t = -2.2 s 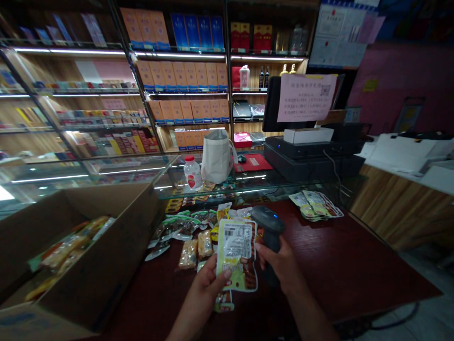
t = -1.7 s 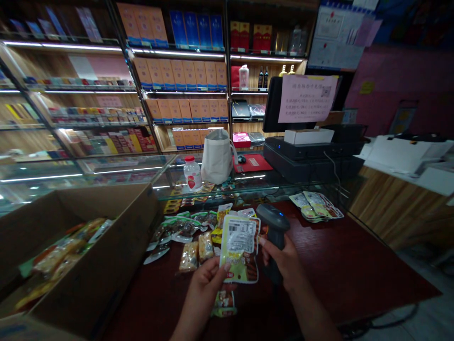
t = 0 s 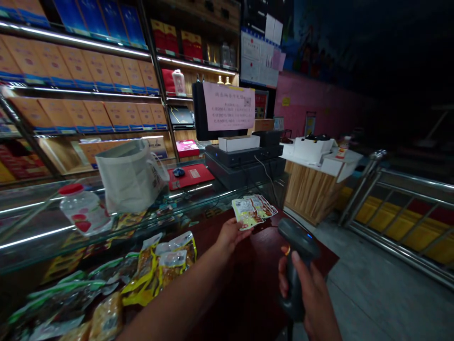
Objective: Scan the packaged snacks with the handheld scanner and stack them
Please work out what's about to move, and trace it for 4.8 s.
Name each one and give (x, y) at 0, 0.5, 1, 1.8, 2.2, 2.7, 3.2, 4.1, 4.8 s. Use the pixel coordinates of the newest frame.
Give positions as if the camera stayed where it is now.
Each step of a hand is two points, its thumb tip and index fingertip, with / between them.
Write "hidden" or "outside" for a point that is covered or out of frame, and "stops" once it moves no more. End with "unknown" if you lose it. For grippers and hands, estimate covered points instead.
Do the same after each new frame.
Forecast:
gray handheld barcode scanner: (297, 260) (302, 261) (295, 265) (235, 288) (212, 311) (196, 323) (203, 304) (211, 291) outside
left hand: (243, 223)/(244, 219) (252, 210)/(252, 209) (253, 209)/(252, 211) outside outside outside outside outside outside
right hand: (292, 252)/(282, 250) (297, 255)/(285, 254) (290, 262)/(280, 259) (224, 288)/(227, 279) (194, 319)/(202, 305) outside/(189, 328) (175, 335)/(194, 308) (190, 306)/(204, 286) outside

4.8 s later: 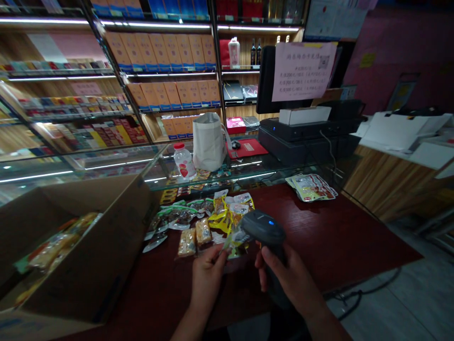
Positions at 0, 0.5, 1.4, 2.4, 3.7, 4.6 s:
gray handheld barcode scanner: (268, 248) (269, 248) (301, 237) (359, 230) (292, 237) (283, 239)
light green snack pouch: (236, 240) (233, 231) (264, 210) hidden (310, 185) (310, 185)
yellow-edged snack packet: (240, 218) (240, 218) (240, 218) (240, 218) (238, 228) (252, 250)
left hand: (230, 250)/(231, 249) (230, 250)/(229, 254) (259, 224)/(255, 229) unknown
right hand: (261, 246)/(258, 258) (262, 247)/(257, 252) (299, 234)/(288, 242) (358, 224)/(339, 230) (286, 234)/(280, 236) (271, 242)/(273, 240)

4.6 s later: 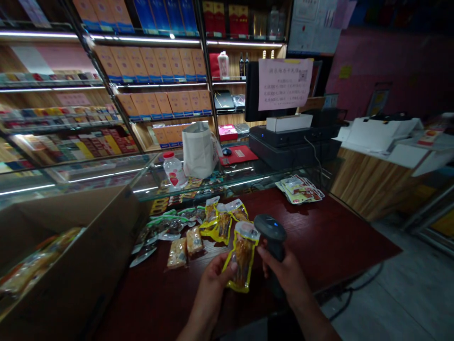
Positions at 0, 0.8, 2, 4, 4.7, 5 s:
gray handheld barcode scanner: (272, 243) (275, 239) (270, 254) (401, 262) (326, 241) (311, 239)
yellow-edged snack packet: (242, 256) (250, 270) (230, 238) (340, 211) stops
yellow-edged snack packet: (239, 212) (239, 212) (239, 212) (239, 212) (239, 212) (250, 222)
left hand: (238, 263)/(235, 257) (245, 280)/(245, 276) (227, 256)/(226, 258) (340, 216)/(341, 220) (253, 250)/(256, 242) (248, 238)/(243, 223)
right hand: (260, 247)/(263, 245) (260, 246)/(267, 240) (265, 256)/(259, 260) (397, 257)/(372, 261) (319, 236)/(313, 235) (304, 234)/(300, 236)

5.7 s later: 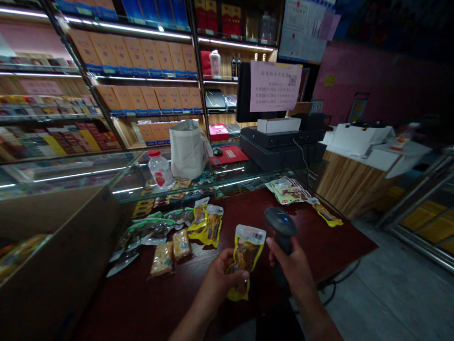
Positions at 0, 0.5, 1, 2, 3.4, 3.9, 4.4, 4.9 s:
gray handheld barcode scanner: (282, 239) (281, 237) (284, 239) (269, 252) (392, 247) (354, 240) (265, 213) (241, 216)
yellow-edged snack packet: (245, 260) (246, 274) (229, 247) (227, 238) (312, 213) (310, 218) stops
left hand: (250, 275)/(242, 259) (245, 288)/(239, 278) (227, 258)/(225, 255) (226, 252)/(223, 249) (311, 217)/(309, 215) (280, 233)/(278, 228) (198, 223)/(191, 222) (200, 221)/(192, 222)
right hand: (267, 238)/(273, 239) (267, 243)/(271, 235) (271, 240)/(274, 237) (260, 255)/(260, 265) (383, 238)/(369, 235) (343, 234)/(334, 240) (257, 211)/(255, 211) (232, 214)/(236, 219)

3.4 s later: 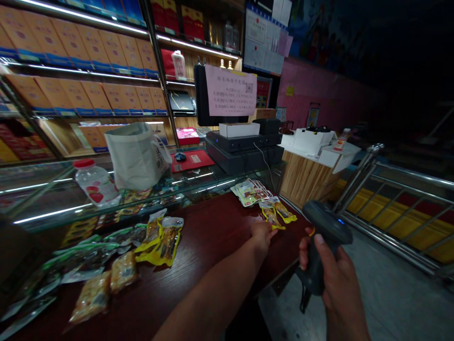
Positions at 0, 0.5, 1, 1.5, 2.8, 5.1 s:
gray handheld barcode scanner: (322, 242) (294, 242) (214, 226) (193, 232) (198, 230) (281, 229)
yellow-edged snack packet: (153, 227) (153, 227) (153, 227) (148, 235) (147, 224) (253, 224)
left hand: (271, 220)/(270, 218) (240, 242)/(238, 236) (149, 246)/(140, 246) (152, 243)/(142, 246) (145, 234)/(137, 239) (260, 231)/(262, 235)
right hand: (314, 236)/(308, 233) (284, 237)/(281, 242) (203, 227)/(207, 225) (181, 232)/(190, 235) (194, 229)/(193, 229) (285, 228)/(269, 224)

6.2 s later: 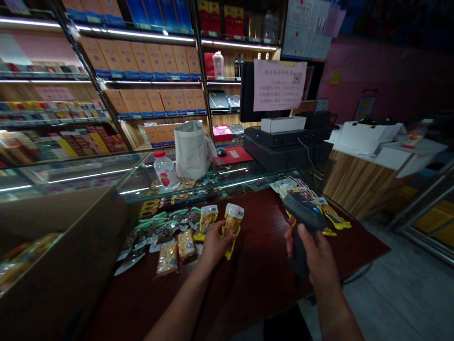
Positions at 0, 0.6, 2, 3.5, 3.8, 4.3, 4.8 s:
gray handheld barcode scanner: (303, 227) (271, 223) (270, 234) (327, 236) (313, 231) (276, 231) (266, 224)
yellow-edged snack packet: (231, 228) (239, 243) (223, 221) (281, 228) stops
yellow-edged snack packet: (206, 222) (206, 222) (206, 222) (206, 222) (206, 218) (225, 219) (237, 245)
left hand: (233, 235)/(227, 221) (240, 256)/(242, 237) (219, 237)/(218, 240) (267, 234)/(266, 230) (217, 232)/(208, 219) (221, 234)/(221, 223) (241, 272)/(231, 237)
right hand: (299, 224)/(291, 224) (257, 230)/(263, 225) (262, 233)/(259, 236) (316, 230)/(312, 235) (302, 227)/(301, 233) (267, 227)/(268, 231) (251, 228)/(258, 222)

